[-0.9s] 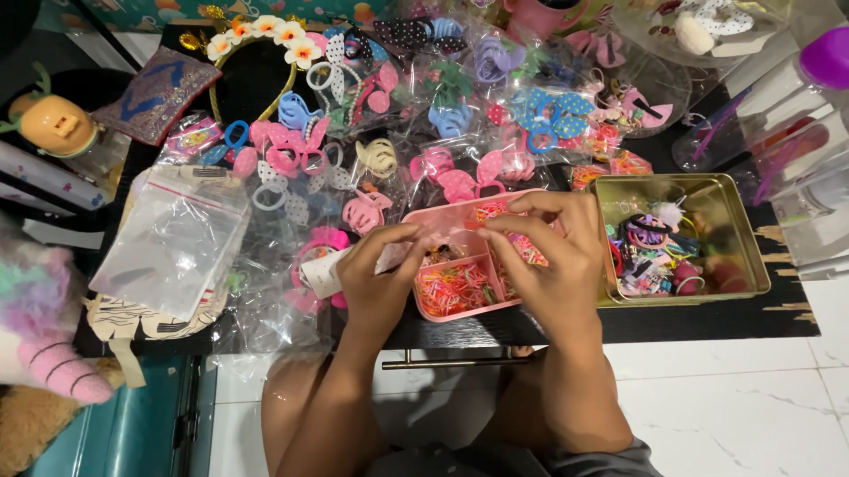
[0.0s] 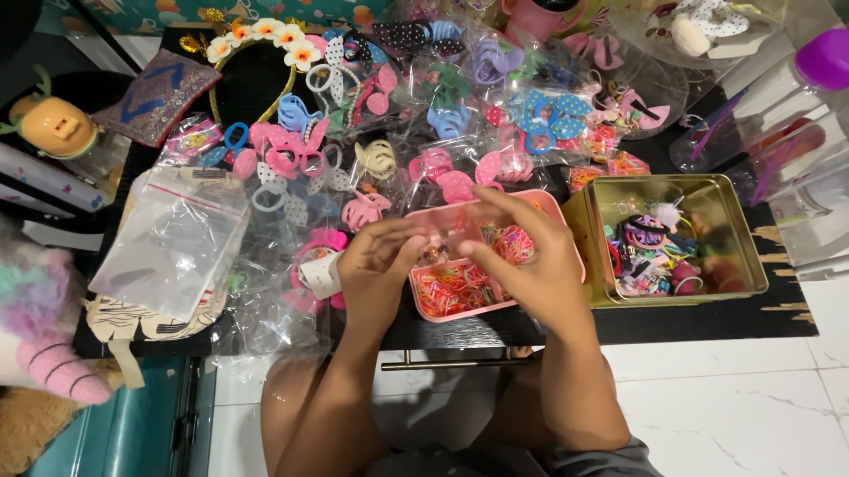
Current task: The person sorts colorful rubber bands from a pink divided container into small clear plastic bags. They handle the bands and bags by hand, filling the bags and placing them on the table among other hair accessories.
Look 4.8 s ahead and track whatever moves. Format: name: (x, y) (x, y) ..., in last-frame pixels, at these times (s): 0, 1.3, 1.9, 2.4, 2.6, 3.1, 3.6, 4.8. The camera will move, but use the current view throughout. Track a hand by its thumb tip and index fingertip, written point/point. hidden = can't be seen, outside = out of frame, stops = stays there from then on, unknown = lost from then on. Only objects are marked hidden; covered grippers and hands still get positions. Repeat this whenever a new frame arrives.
small clear plastic bag: (442, 235) (397, 247) (424, 249) (429, 244) (434, 244) (449, 246) (453, 241) (445, 272)
left hand: (423, 238)/(412, 221) (394, 230)/(396, 218) (421, 240)/(409, 224) (426, 247)/(409, 226) (433, 247)/(417, 226) (449, 252)/(436, 236) (450, 254)/(442, 227) (443, 294)/(459, 247)
right hand: (461, 246)/(472, 190) (445, 290)/(445, 286) (479, 259)/(473, 254) (487, 247)/(480, 240) (491, 241)/(484, 237) (482, 231)/(464, 240) (479, 234)/(468, 232) (455, 264)/(454, 262)

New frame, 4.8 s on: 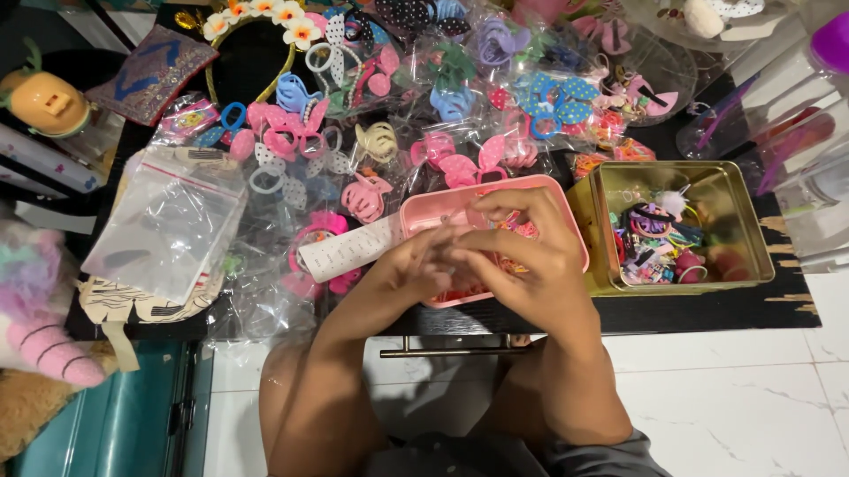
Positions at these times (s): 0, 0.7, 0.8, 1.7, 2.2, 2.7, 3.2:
small clear plastic bag: (448, 254) (445, 304) (450, 321) (389, 244) (389, 243) (391, 240) (416, 248)
mint green rubber band: hidden hidden hidden hidden hidden (464, 250) (441, 238)
left hand: (446, 277)/(462, 230) (428, 338)/(476, 240) (404, 352)/(491, 249) (428, 254)/(403, 194) (402, 239)/(388, 183) (413, 243)/(396, 187) (428, 252)/(411, 190)
right hand: (460, 245)/(458, 243) (445, 303)/(446, 294) (453, 315)/(448, 305) (481, 235)/(482, 233) (448, 279)/(454, 268) (474, 249)/(465, 246) (452, 236)/(451, 225)

